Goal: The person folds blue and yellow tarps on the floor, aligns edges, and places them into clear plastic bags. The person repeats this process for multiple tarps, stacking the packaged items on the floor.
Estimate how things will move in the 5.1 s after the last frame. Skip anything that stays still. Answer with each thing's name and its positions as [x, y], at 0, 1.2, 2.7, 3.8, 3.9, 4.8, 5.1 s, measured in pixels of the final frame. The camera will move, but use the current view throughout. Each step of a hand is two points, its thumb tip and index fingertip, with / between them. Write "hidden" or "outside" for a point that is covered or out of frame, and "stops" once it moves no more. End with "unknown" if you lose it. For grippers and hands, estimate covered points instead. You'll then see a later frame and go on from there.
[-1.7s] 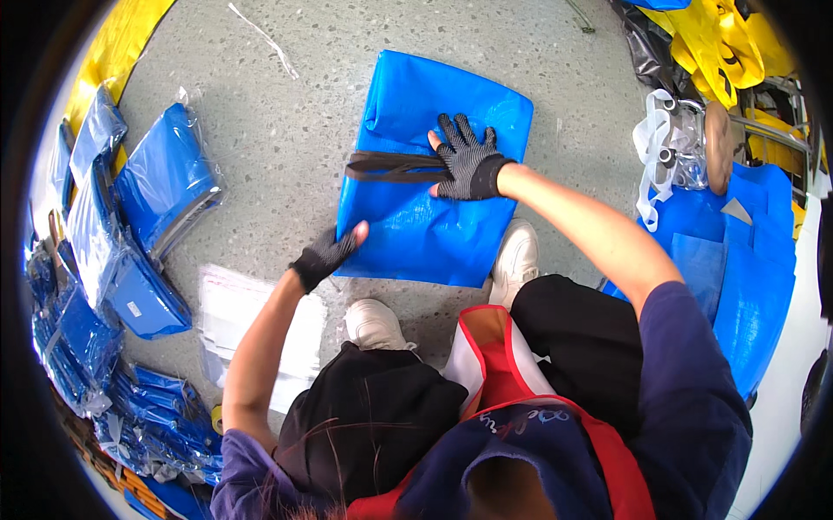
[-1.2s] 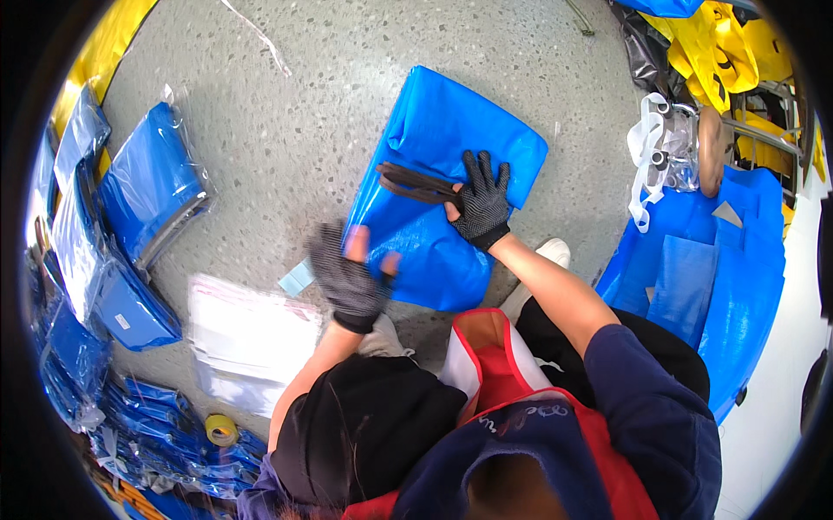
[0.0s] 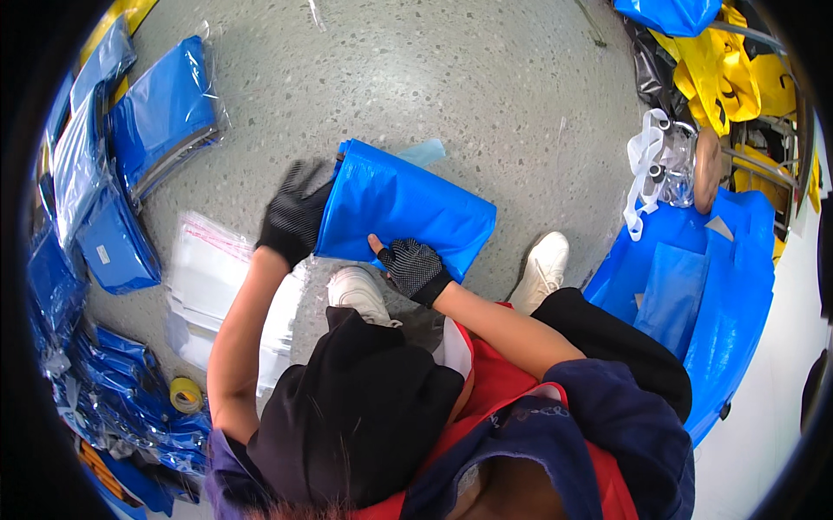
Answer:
small folded blue tarp: [406, 214] [433, 158] [284, 104] [289, 348] [299, 361] [327, 367] [324, 362]
black tape roll: hidden hidden [398, 469] [398, 469] [398, 469] [304, 431] [283, 428]
left hand: [331, 207]/[339, 179] [341, 195]/[304, 176] [373, 410]/[375, 415] [357, 409]/[347, 415] [364, 407]/[354, 417] [318, 424]/[321, 423] [419, 412]/[398, 419]
right hand: [386, 273]/[373, 236] [481, 188]/[473, 156] [291, 85]/[299, 84] [267, 368]/[262, 331] [275, 379]/[272, 346] [302, 378]/[303, 346] [300, 369]/[302, 342]

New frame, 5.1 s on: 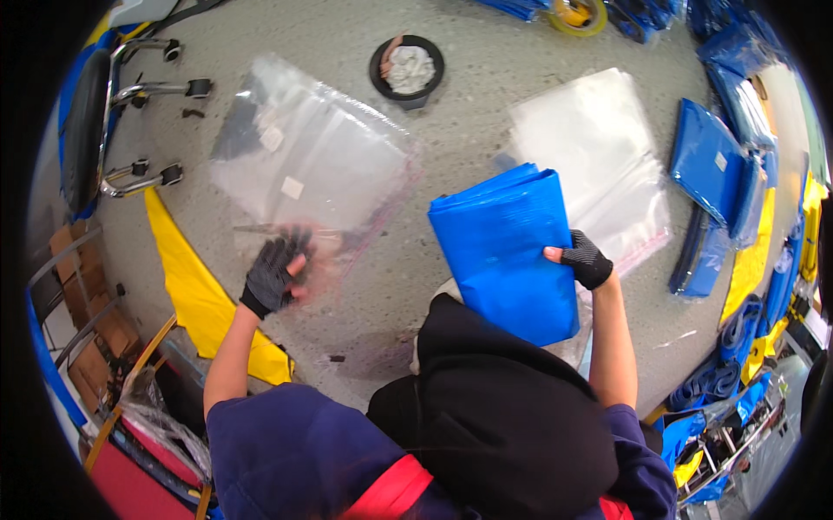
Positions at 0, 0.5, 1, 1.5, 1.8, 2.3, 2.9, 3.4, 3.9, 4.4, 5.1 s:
small folded blue tarp: [508, 253] [522, 249] [480, 254] [470, 266] [467, 269] [454, 265] [472, 271] [461, 277] [604, 387] [610, 385] [706, 401]
clear plastic bag: [310, 169] [321, 165] [322, 167] [329, 172] [327, 171] [336, 169] [349, 173] [360, 174] [750, 391] [704, 425] [723, 466]
left hand: [308, 282]/[305, 247] [406, 210]/[378, 178] [387, 230]/[383, 200] [391, 230]/[383, 202] [386, 233]/[369, 208] [372, 217]/[367, 214] [415, 231]/[416, 221] [377, 277]/[344, 256] [692, 375]/[675, 339] [652, 459]/[644, 396] [693, 424]/[732, 403]
right hand: [547, 252]/[534, 238] [564, 247]/[553, 232] [509, 250]/[502, 234] [451, 242]/[458, 206] [413, 210]/[420, 177] [409, 181]/[409, 176] [464, 179]/[460, 179] [483, 257]/[477, 227] [668, 448]/[665, 406] [626, 455]/[633, 411] [707, 442]/[729, 430]

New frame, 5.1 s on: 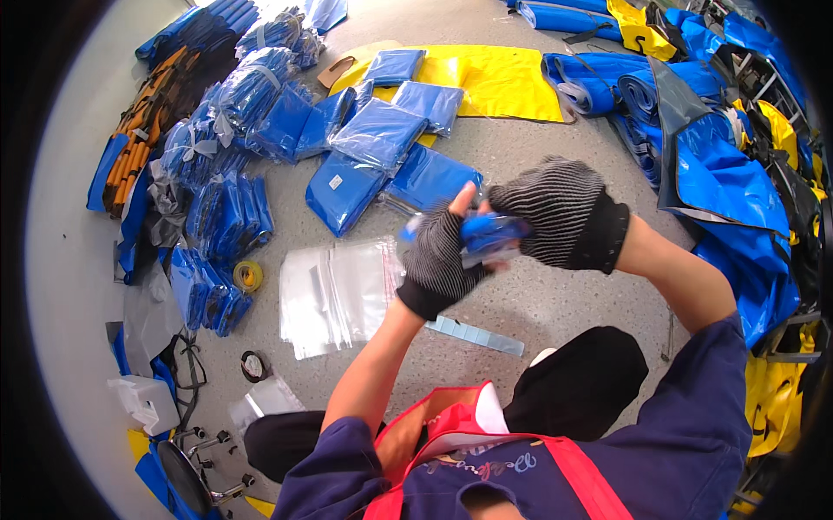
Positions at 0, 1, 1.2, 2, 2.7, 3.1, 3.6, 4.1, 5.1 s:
small folded blue tarp: [484, 237] [537, 261] [510, 293] [498, 323] [498, 323] [495, 319] [492, 316] [489, 319] [404, 285]
clear plastic bag: [475, 237] [524, 241] [496, 272] [479, 298] [490, 291] [493, 305] [493, 300] [490, 306] [394, 281]
left hand: [496, 264]/[461, 203] [448, 254]/[453, 249] [438, 254]/[448, 265] [425, 266]/[436, 269] [451, 255]/[445, 249] [466, 266]/[436, 242] [466, 270]/[430, 243] [441, 297]/[450, 283] [393, 312]/[403, 297]
right hand: [520, 238]/[499, 195] [596, 198]/[587, 207] [538, 204]/[535, 210] [436, 270]/[439, 268] [550, 177]/[550, 177] [486, 224]/[485, 226] [490, 248]/[488, 250] [509, 271]/[501, 266] [448, 277]/[448, 251]

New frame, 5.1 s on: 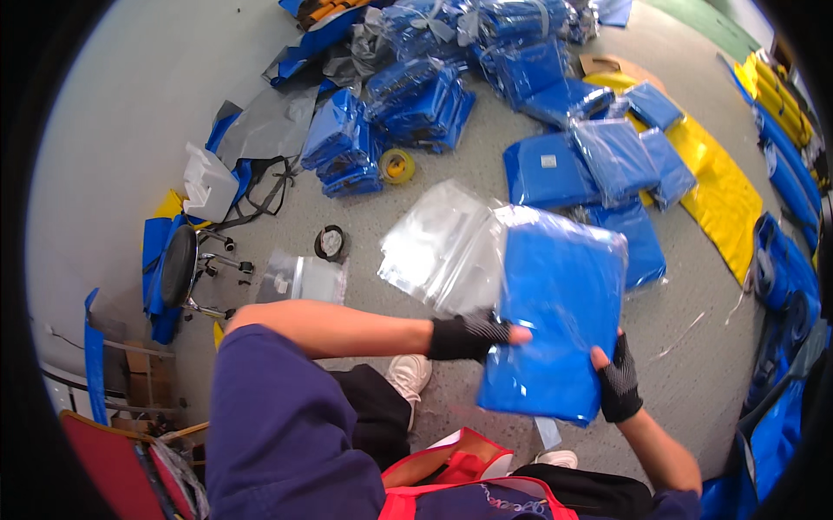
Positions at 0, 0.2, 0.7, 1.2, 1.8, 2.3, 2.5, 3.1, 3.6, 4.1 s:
small folded blue tarp: [553, 318] [429, 208] [321, 88] [356, 99] stops
clear plastic bag: [553, 309] [420, 200] [321, 88] [356, 99] stops
left hand: [526, 337]/[533, 320] [401, 247]/[422, 231] [304, 107]/[313, 104] [351, 121]/[349, 114] [430, 207]/[439, 190] [654, 300]/[681, 250] [648, 328]/[678, 298] [594, 234]/[581, 211] [658, 210]/[675, 174] [616, 141]/[615, 104]
right hand: [594, 348]/[604, 319] [499, 220]/[525, 195] [652, 320]/[654, 325] outside [675, 505]/[711, 487] unknown

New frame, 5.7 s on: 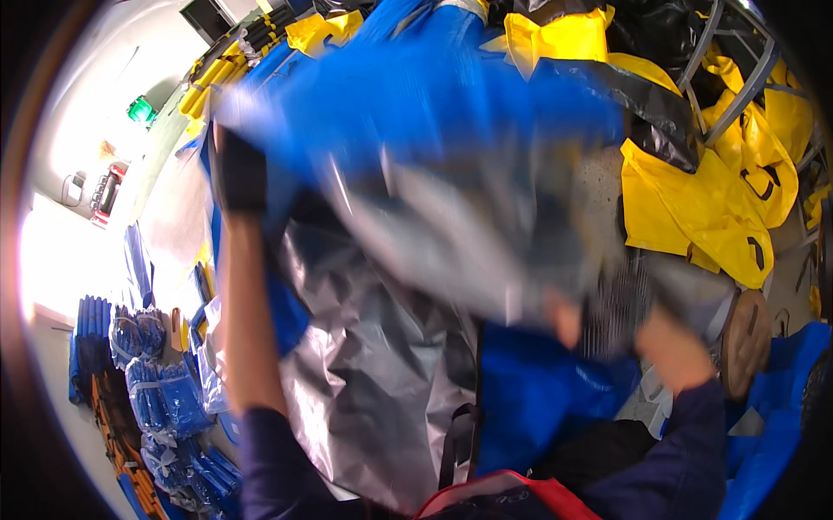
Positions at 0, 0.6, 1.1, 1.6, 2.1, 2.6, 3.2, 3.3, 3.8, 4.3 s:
large blue and silver tarp: [416, 247] [426, 260] [407, 303] [453, 307] [445, 299] [380, 339] [356, 439] [352, 443] [383, 235] [427, 241]
left hand: [270, 150]/[261, 120] [362, 442]/[349, 402] [453, 454]/[454, 433] [228, 270]/[224, 255] [300, 467]/[280, 454] [365, 437]/[359, 434] [234, 487]/[236, 478] [235, 478]/[237, 466] [182, 337]/[156, 332] [380, 392]/[363, 349]
right hand: [558, 347]/[552, 308] [571, 297]/[565, 270] [690, 266]/[684, 232] [644, 390]/[660, 356] [621, 394]/[621, 392] [785, 195]/[759, 176] [781, 243]/[772, 222] [766, 208]/[755, 186] [331, 194]/[324, 166] [630, 237]/[645, 223]

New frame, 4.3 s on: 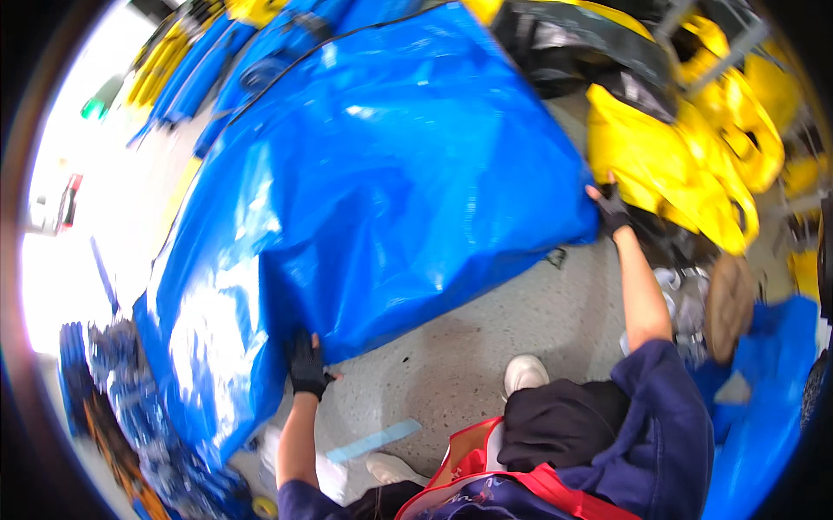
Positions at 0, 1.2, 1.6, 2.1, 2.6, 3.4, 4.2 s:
large blue and silver tarp: [364, 208] [326, 310] [330, 352] [398, 284] [436, 261] [366, 311] [270, 374]
left hand: [342, 376]/[315, 334] [306, 485]/[299, 485] [244, 507]/[239, 510] [369, 401]/[349, 368] [393, 413]/[376, 375] [325, 453]/[312, 441] [247, 510]/[248, 499]
right hand: [590, 188]/[605, 172] [644, 155]/[657, 146] [615, 195]/[636, 183] [646, 196]/[665, 199] [674, 219]/[677, 226] [610, 277]/[601, 250] [233, 230]/[228, 208]

